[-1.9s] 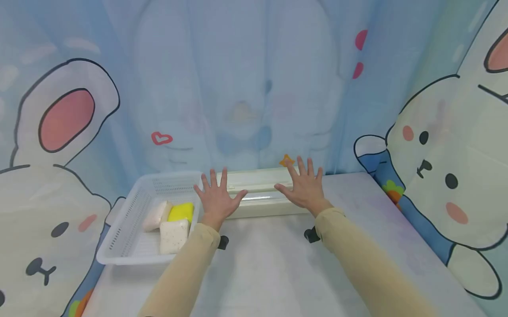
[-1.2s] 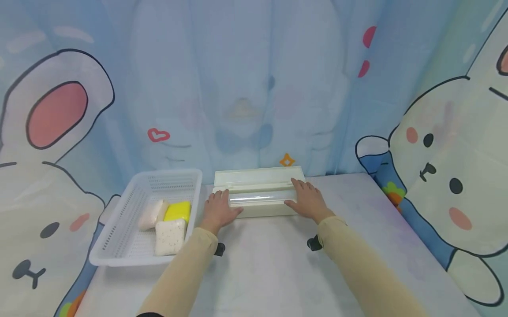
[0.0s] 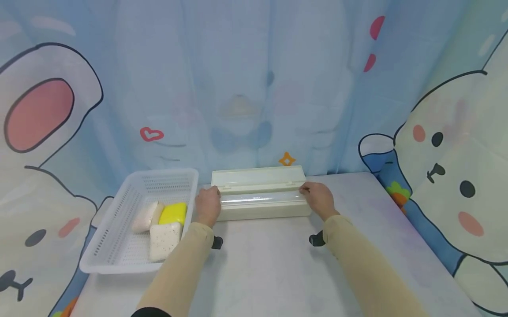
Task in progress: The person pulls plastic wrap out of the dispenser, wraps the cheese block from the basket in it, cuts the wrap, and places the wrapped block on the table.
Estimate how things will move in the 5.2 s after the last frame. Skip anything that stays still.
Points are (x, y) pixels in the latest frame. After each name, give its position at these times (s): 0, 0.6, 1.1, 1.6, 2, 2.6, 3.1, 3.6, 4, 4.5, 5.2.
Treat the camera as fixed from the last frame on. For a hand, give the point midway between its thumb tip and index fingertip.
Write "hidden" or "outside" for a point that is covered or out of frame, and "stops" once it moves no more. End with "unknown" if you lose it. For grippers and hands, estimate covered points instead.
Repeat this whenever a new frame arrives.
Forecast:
clear plastic wrap sheet: (261, 195) (261, 194) (262, 191) (262, 187) (263, 185) (263, 181) (263, 178) (263, 176) (264, 178) (269, 210) (269, 241)
left hand: (234, 195) (231, 193) (230, 186) (227, 177) (226, 172) (222, 164) (219, 158) (216, 155) (213, 160) (216, 216) (227, 283)
right hand: (313, 190) (317, 186) (321, 178) (325, 169) (328, 163) (333, 154) (336, 146) (340, 142) (347, 146) (362, 206) (351, 283)

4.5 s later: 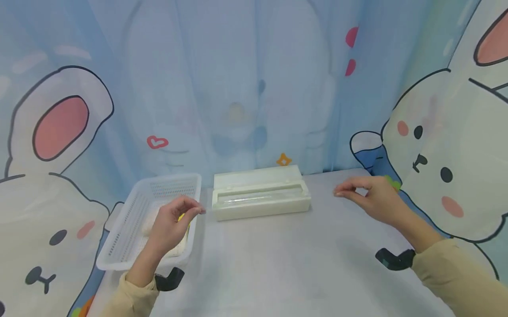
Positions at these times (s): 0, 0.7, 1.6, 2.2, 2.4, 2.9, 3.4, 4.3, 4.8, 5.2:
clear plastic wrap sheet: (265, 201) (268, 231) (269, 238) (269, 249) stops
left hand: (218, 209) (230, 270) (232, 283) (239, 299) (240, 300) (242, 298) (243, 300) (240, 297) (218, 224) (188, 205)
right hand: (348, 194) (344, 265) (348, 276) (341, 290) (340, 290) (336, 288) stops

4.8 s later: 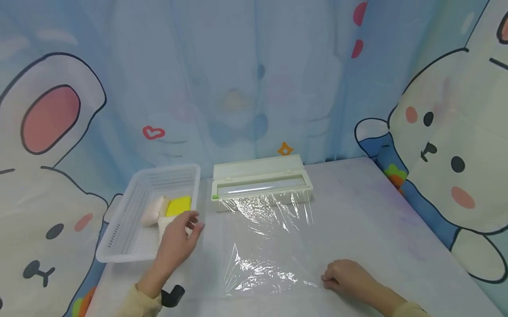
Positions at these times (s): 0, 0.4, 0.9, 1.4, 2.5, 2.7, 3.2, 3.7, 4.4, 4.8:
white speckled cheese block with a browned side: (169, 230) (169, 230) (169, 230) (175, 228) (165, 207) (186, 196) (265, 237) (278, 248) (275, 245) (272, 244)
left hand: (217, 218) (186, 198) (190, 204) (191, 219) (183, 200) (204, 192) (279, 233) (294, 244) (286, 245) (253, 293)

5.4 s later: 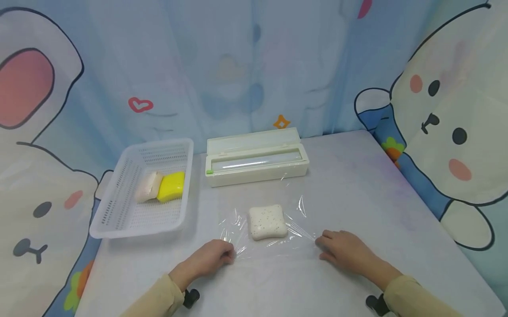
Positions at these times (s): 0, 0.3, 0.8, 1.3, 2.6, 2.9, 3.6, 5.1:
clear plastic wrap sheet: (265, 217) (265, 216) (266, 211) (265, 211) (266, 212) (266, 211) (266, 211) (261, 188)
white speckled cheese block with a browned side: (268, 222) (268, 222) (268, 222) (268, 222) (268, 222) (268, 222) (267, 219) (260, 187)
left hand: (246, 258) (245, 251) (243, 231) (243, 225) (238, 233) (246, 225) (270, 224) (256, 180)
right hand: (330, 248) (328, 239) (325, 222) (324, 221) (326, 221) (322, 213) (292, 221) (284, 175)

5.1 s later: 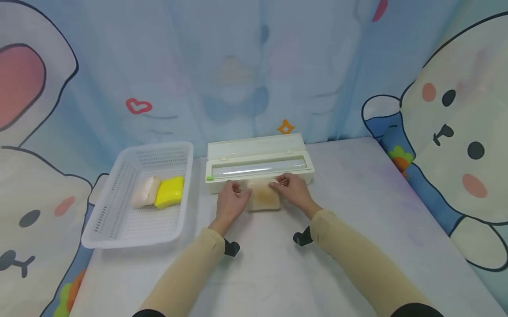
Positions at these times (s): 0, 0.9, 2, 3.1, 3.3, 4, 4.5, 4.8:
left hand: (259, 188) (260, 192) (255, 194) (229, 174) stops
right hand: (287, 182) (298, 187) (297, 191) (302, 191) (299, 189) (267, 177) (225, 176) (223, 179)

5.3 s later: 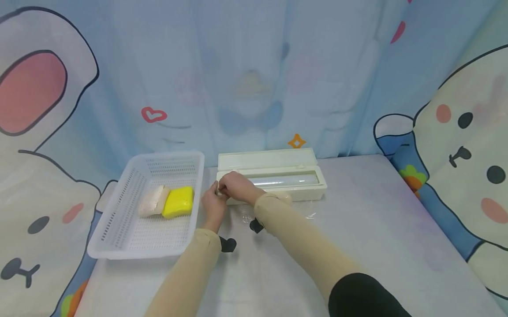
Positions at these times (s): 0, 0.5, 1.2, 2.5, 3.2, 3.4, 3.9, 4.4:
small green slide cutter: (221, 189) (239, 189) (270, 188) (303, 184) (320, 184) stops
left hand: (238, 186) (239, 186) (239, 186) (238, 186) (238, 186) (238, 187) (237, 187) (244, 198)
right hand: (238, 190) (256, 190) (284, 188) (317, 186) (333, 185) (334, 185) (337, 185) (330, 192)

